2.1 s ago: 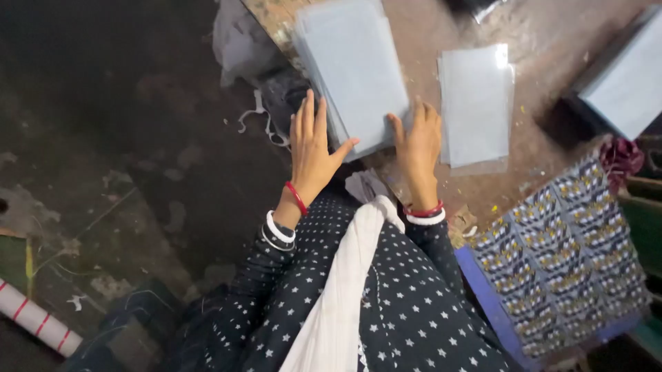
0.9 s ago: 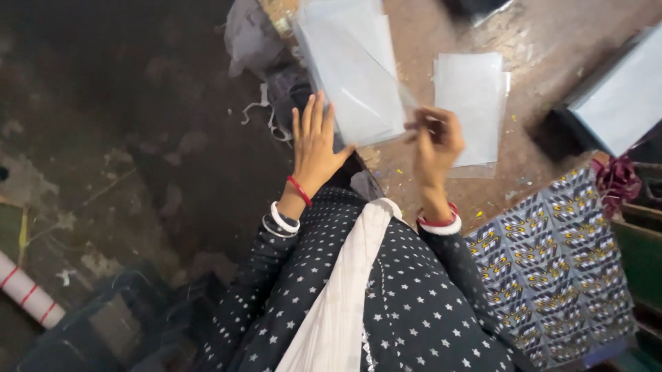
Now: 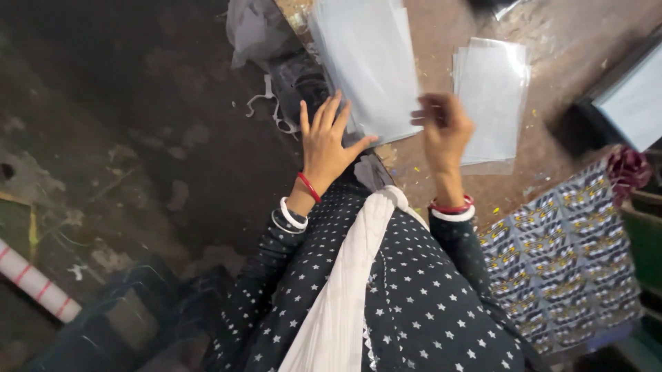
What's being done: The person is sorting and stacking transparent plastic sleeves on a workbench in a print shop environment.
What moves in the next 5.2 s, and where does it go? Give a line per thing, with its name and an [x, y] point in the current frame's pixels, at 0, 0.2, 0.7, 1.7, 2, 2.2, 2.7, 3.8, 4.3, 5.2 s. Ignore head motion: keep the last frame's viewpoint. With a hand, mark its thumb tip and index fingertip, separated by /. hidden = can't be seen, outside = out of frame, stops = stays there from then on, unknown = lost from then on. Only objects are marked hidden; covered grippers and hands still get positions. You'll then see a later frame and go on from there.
transparent plastic sleeve: [370, 64] [468, 98] [501, 103] hidden hidden hidden hidden hidden hidden hidden
transparent plastic sleeve: hidden [367, 68] [368, 68] [497, 98] [497, 98] [497, 98] hidden hidden hidden hidden
transparent plastic sleeve: hidden hidden hidden [369, 67] [378, 59] [376, 67] [486, 94] stops
left hand: [369, 138]/[344, 105] [366, 143]/[341, 103] [368, 144]/[346, 97] [369, 143]/[342, 97] [369, 140]/[353, 95] [369, 140]/[354, 96] [368, 139]/[346, 92] [375, 121]/[339, 74] [370, 119]/[338, 76] [360, 102]/[365, 89]
right hand: [428, 107]/[431, 100] [507, 115]/[512, 112] [396, 116]/[421, 97] [396, 113]/[417, 89] [401, 103]/[426, 89] [418, 101]/[427, 86] [488, 116]/[507, 111] [398, 109]/[402, 89] [382, 119]/[382, 102] [373, 106]/[386, 104]

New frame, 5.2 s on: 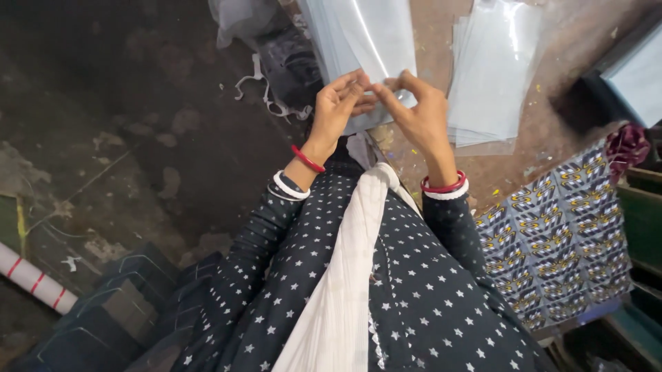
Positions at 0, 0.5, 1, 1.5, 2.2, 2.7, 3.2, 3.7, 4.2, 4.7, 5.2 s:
transparent plastic sleeve: [379, 43] [380, 32] [382, 44] [383, 54] [400, 57] [505, 78] hidden hidden hidden hidden hidden
transparent plastic sleeve: hidden hidden hidden hidden [362, 61] [387, 64] [495, 78] [509, 78] hidden hidden hidden
transparent plastic sleeve: hidden hidden hidden hidden hidden hidden [374, 54] [371, 52] [499, 84] [506, 79] hidden
transparent plastic sleeve: hidden hidden hidden hidden hidden hidden hidden hidden [372, 52] [368, 58] [505, 81]
left hand: [363, 85]/[366, 70] [365, 86]/[372, 78] [366, 91]/[372, 80] [371, 91]/[371, 79] [370, 98]/[366, 79] [359, 96]/[360, 77] [377, 115]/[378, 94] [357, 109]/[339, 77] [364, 117]/[342, 79] [363, 118]/[346, 80] [365, 118]/[323, 69]
right hand: [378, 89]/[390, 86] [381, 95]/[384, 85] [379, 97]/[382, 89] [390, 96]/[383, 98] [385, 82]/[383, 85] [528, 109]/[536, 105] [515, 100]/[524, 94] [405, 87]/[426, 66] [523, 121]/[530, 112] [403, 79]/[424, 56] [527, 130]/[531, 124]

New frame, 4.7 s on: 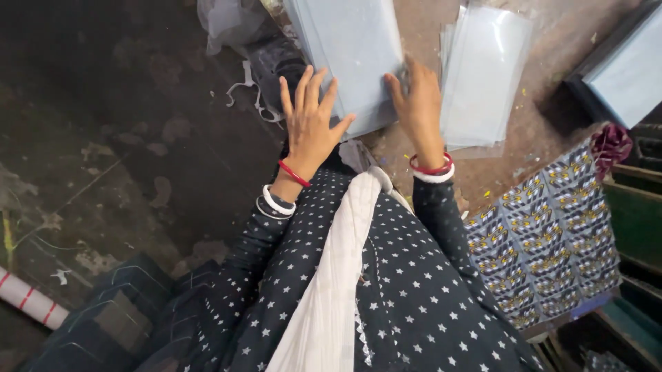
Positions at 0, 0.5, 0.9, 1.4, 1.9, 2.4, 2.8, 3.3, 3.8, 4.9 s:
transparent plastic sleeve: [354, 58] [488, 79] [483, 74] [483, 74] [483, 74] [483, 74] [483, 74] hidden hidden hidden
transparent plastic sleeve: hidden [354, 47] [353, 51] [398, 59] [383, 61] [379, 55] [387, 55] [476, 80] [478, 69] hidden
transparent plastic sleeve: hidden hidden hidden hidden hidden hidden [353, 57] [356, 61] [362, 56] [463, 69]
left hand: [351, 117]/[334, 80] [353, 117]/[310, 70] [352, 116]/[324, 75] [355, 118]/[334, 74] [352, 114]/[349, 85] [381, 97]/[380, 83] [385, 92]/[384, 81] [347, 94]/[351, 85] [359, 107]/[365, 94] [340, 100]/[298, 51]
right hand: [390, 78]/[409, 56] [512, 127]/[516, 121] [385, 89]/[406, 71] [441, 87]/[443, 86] [360, 96]/[387, 78] [389, 86]/[389, 78] [396, 82]/[395, 82] [519, 106]/[518, 112] [411, 83]/[416, 80] [365, 76]/[387, 58]

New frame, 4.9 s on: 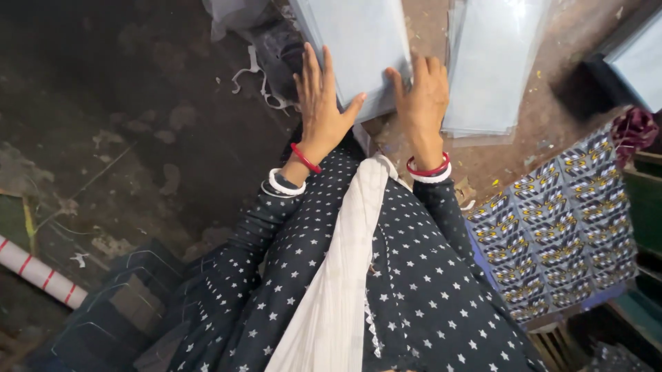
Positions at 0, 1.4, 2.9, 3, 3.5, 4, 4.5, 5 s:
transparent plastic sleeve: [360, 50] [511, 51] hidden hidden hidden hidden hidden hidden
transparent plastic sleeve: hidden [379, 36] [504, 57] hidden hidden hidden hidden hidden
transparent plastic sleeve: hidden hidden [418, 41] [479, 47] [506, 55] hidden hidden hidden
transparent plastic sleeve: hidden hidden hidden [374, 44] [374, 43] [457, 44] [499, 59] [499, 59]
left hand: [364, 96]/[321, 45] [371, 99]/[333, 50] [369, 104]/[359, 64] [371, 105]/[361, 64] [370, 105]/[361, 64] [371, 105]/[361, 64] [371, 104]/[356, 61] [369, 103]/[338, 55]
right hand: [391, 70]/[414, 51] [430, 63]/[433, 51] [441, 47]/[456, 29] [491, 58]/[513, 40] [408, 66]/[451, 49] [464, 52]/[481, 40] [457, 94]/[476, 81] [400, 65]/[419, 40]

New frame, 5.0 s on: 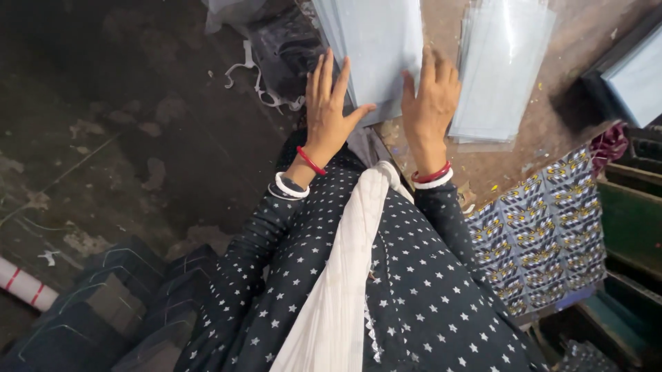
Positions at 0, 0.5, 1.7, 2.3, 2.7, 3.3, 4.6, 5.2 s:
transparent plastic sleeve: [379, 52] [500, 66] [503, 69] hidden hidden hidden hidden hidden
transparent plastic sleeve: hidden [378, 47] [400, 46] [508, 64] hidden hidden hidden hidden
transparent plastic sleeve: hidden hidden hidden [382, 50] [433, 49] [508, 65] hidden hidden
transparent plastic sleeve: hidden hidden hidden hidden hidden [378, 50] [498, 68] [512, 72]
right hand: [407, 71]/[427, 47] [513, 110]/[526, 99] [456, 82]/[469, 65] [405, 77]/[427, 56] [469, 78]/[481, 61] [407, 70]/[430, 49] [529, 101]/[543, 88] [401, 76]/[424, 52]

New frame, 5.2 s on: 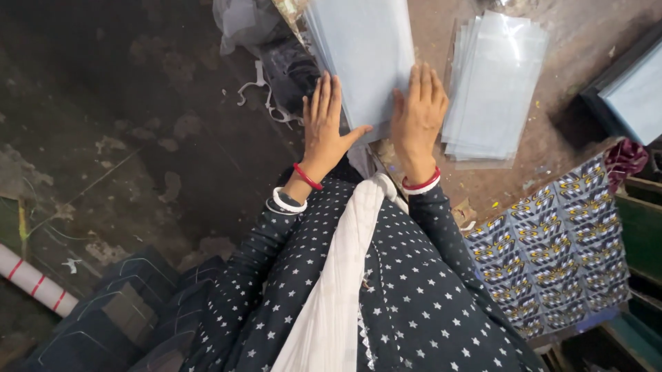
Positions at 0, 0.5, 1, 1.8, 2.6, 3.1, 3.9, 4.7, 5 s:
transparent plastic sleeve: [366, 62] [506, 83] [506, 83] hidden hidden hidden hidden hidden hidden
transparent plastic sleeve: hidden [373, 65] [372, 66] [509, 87] hidden hidden hidden hidden hidden
transparent plastic sleeve: hidden hidden hidden [374, 73] [504, 88] [504, 88] hidden hidden hidden
transparent plastic sleeve: hidden hidden hidden hidden [373, 77] [382, 79] [498, 86] hidden hidden
transparent plastic sleeve: hidden hidden hidden hidden hidden hidden [374, 78] [499, 82] [499, 82]
right hand: [397, 92]/[417, 70] [520, 134]/[535, 123] [404, 87]/[418, 66] [414, 90]/[425, 76] [427, 95]/[442, 80] [426, 99]/[426, 79] [409, 80]/[417, 75] [414, 87]/[423, 73] [402, 94]/[412, 71]

